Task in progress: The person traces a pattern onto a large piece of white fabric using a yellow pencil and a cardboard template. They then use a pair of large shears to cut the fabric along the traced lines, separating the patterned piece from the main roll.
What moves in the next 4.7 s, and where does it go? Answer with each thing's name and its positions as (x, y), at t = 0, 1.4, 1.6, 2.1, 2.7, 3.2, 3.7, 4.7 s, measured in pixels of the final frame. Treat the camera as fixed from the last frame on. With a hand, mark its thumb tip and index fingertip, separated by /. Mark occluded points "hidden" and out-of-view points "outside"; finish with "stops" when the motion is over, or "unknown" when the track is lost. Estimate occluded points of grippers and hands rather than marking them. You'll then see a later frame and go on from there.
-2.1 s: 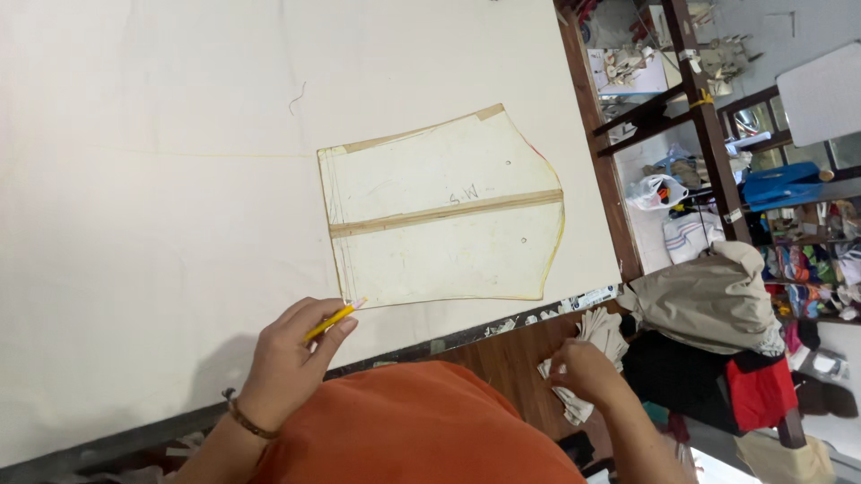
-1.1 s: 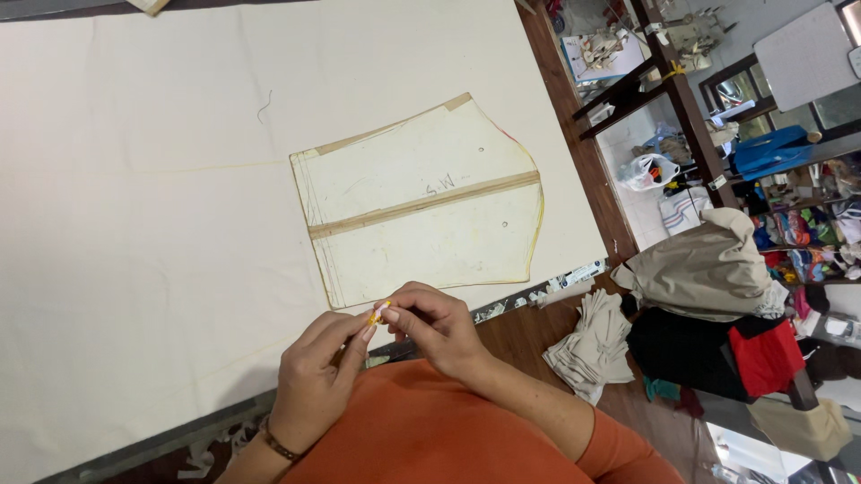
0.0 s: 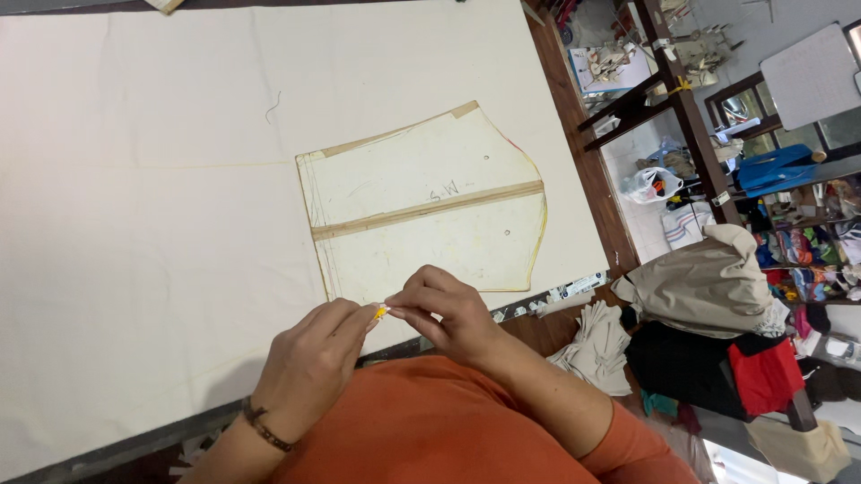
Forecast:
yellow pencil: (379, 313) (374, 324) (365, 329) (376, 326) (350, 325) (399, 335) (343, 315) (503, 295)
thin paper strip: hidden (385, 319) (389, 320) (440, 309) hidden hidden hidden hidden
left hand: (366, 319)/(373, 310) (368, 332)/(372, 346) (376, 334)/(369, 338) (378, 333)/(377, 326) (356, 329)/(354, 321) (405, 338)/(400, 335) (335, 300)/(341, 284) (328, 312)/(339, 278)
right hand: (396, 310)/(389, 300) (394, 322)/(396, 329) (409, 321)/(411, 328) (487, 301)/(485, 309) (620, 327)/(618, 330) (407, 349)/(406, 331) (364, 316)/(357, 315) (523, 303)/(504, 291)

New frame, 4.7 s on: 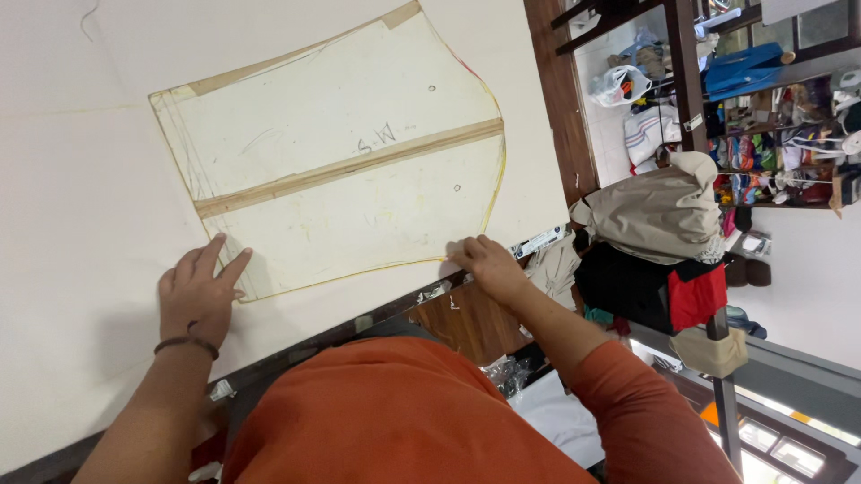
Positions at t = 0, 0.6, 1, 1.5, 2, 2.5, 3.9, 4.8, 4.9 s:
yellow pencil: (449, 257) (371, 133) (136, 111) (144, 127) (152, 88) (313, 14) (468, 54) (507, 197) (502, 217)
left hand: (238, 295)/(246, 255) (247, 212)/(239, 204) (246, 182)/(210, 141) (239, 184)/(220, 145) (230, 168)/(234, 133) (239, 178)/(239, 117) (244, 177)/(236, 106) (253, 166)/(242, 98) (251, 167)/(242, 99)
right hand: (472, 265)/(450, 254) (394, 142)/(378, 137) (170, 111)/(171, 114) (169, 126)/(176, 120) (190, 96)/(176, 99) (334, 36)/(321, 39) (489, 91)/(463, 63) (505, 216)/(498, 205) (497, 232)/(492, 229)

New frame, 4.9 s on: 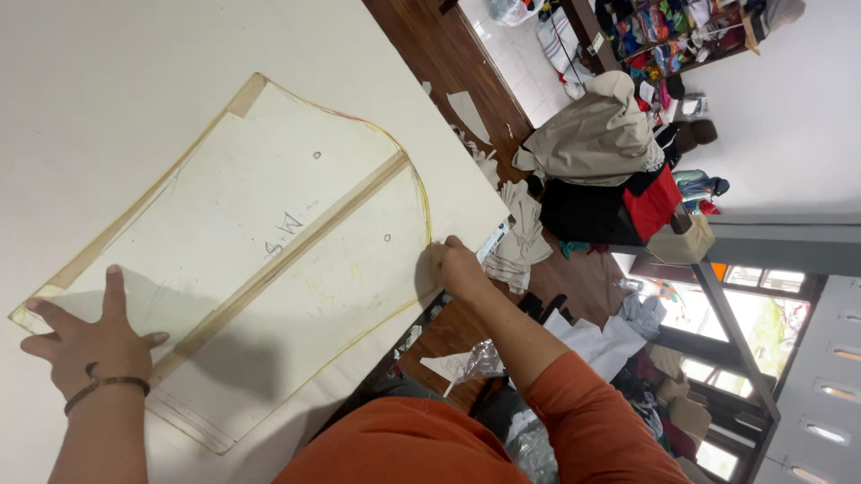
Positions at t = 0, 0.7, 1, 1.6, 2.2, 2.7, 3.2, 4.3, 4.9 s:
yellow pencil: (439, 246) (427, 267) (377, 351) hidden outside hidden hidden hidden hidden
cardboard sleeve template: (262, 276) (259, 259) (207, 358) hidden outside outside outside hidden hidden
left hand: (158, 334)/(112, 272) (199, 364)/(151, 338) (179, 429)/(69, 413) outside outside outside outside outside outside
right hand: (441, 259)/(435, 256) (407, 268)/(422, 262) (372, 297)/(385, 275) outside outside outside outside outside outside

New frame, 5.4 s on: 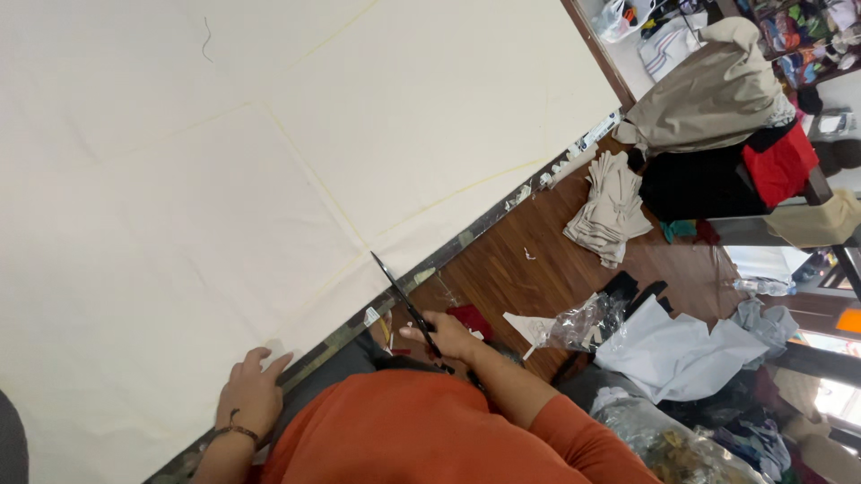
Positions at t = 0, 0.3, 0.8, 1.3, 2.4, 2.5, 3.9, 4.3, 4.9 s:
large black shears: (405, 301) (397, 287) (387, 273) (368, 250) (341, 214) (335, 206) (282, 139) (367, 206) (395, 227)
left hand: (268, 385)/(291, 358) (265, 382)/(293, 360) (266, 375)/(296, 360) (269, 386)/(297, 362) (266, 389)/(295, 358) (268, 391)/(295, 358) (287, 376)/(304, 358) (350, 327)/(348, 306) (394, 314)/(384, 284)
right hand: (400, 330)/(413, 331) (393, 318)/(404, 320) (384, 305)/(401, 311) (362, 277)/(379, 288) (332, 238)/(352, 248) (327, 228)/(348, 242) (275, 163)/(304, 179) (385, 231)/(405, 225) (420, 236)/(429, 210)

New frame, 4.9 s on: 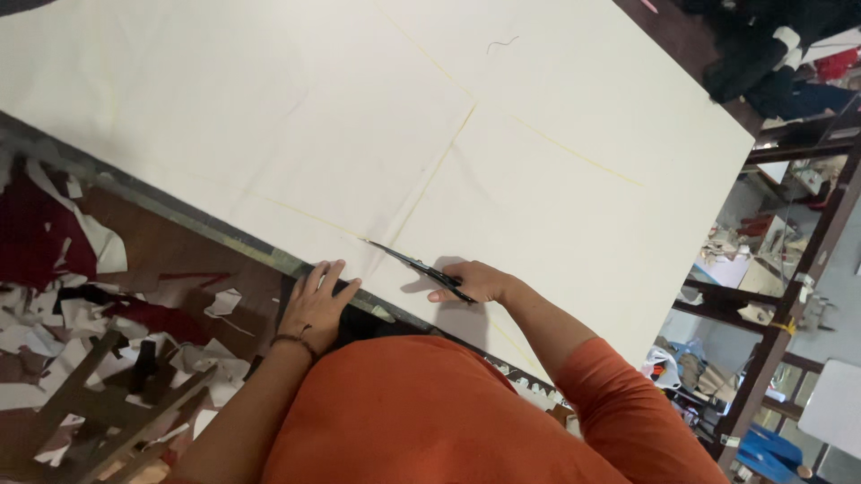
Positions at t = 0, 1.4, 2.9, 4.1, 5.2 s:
large black shears: (424, 270) (351, 235) (252, 195) (156, 171) (68, 186)
left hand: (333, 307)/(358, 283) (354, 289)/(355, 282) (255, 242)/(235, 219) (204, 241)/(214, 252) (34, 164)/(66, 140)
right hand: (425, 298)/(450, 293) (354, 268)/(383, 263) (257, 229)/(295, 224) (154, 210)/(205, 205) (2, 204)/(41, 241)

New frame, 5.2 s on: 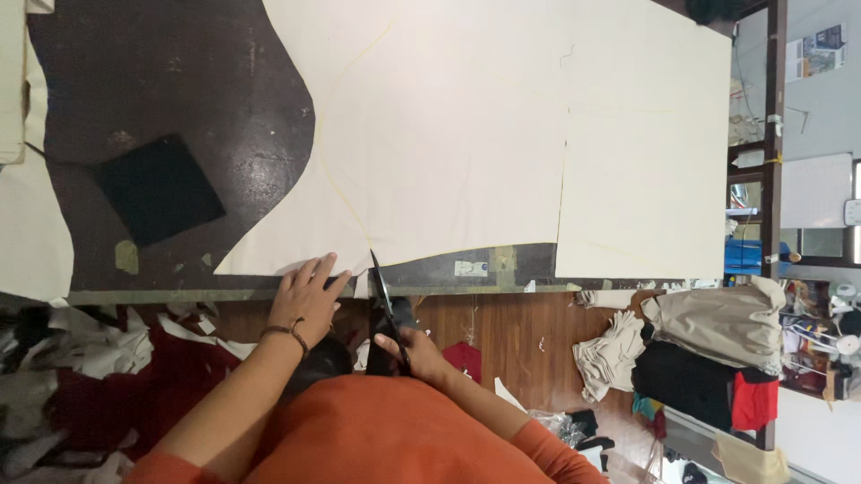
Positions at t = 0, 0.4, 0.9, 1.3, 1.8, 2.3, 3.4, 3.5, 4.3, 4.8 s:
large black shears: (386, 307) (388, 291) (383, 264) (375, 247) (366, 231) (347, 226) (313, 185) (312, 177) (302, 142) (364, 185)
white fabric offcut: (293, 239) (293, 239) (293, 239) (293, 239) (293, 239) (293, 239) (293, 239) (293, 239) (255, 229) (221, 181)
left hand: (339, 305)/(345, 277) (341, 304)/(346, 278) (337, 306)/(345, 279) (335, 307)/(341, 281) (329, 307)/(341, 274) (283, 295)/(288, 272) (242, 299)/(263, 278) (240, 299)/(266, 278) (204, 278)/(222, 263) (205, 195)/(200, 172)
right hand: (370, 339)/(386, 353) (370, 321)/(392, 336) (370, 289)/(394, 303) (363, 271)/(381, 284) (358, 256)/(374, 268) (325, 248)/(347, 269) (286, 192)/(303, 224) (288, 178)/(299, 214) (281, 139)/(281, 183) (361, 195)/(369, 232)

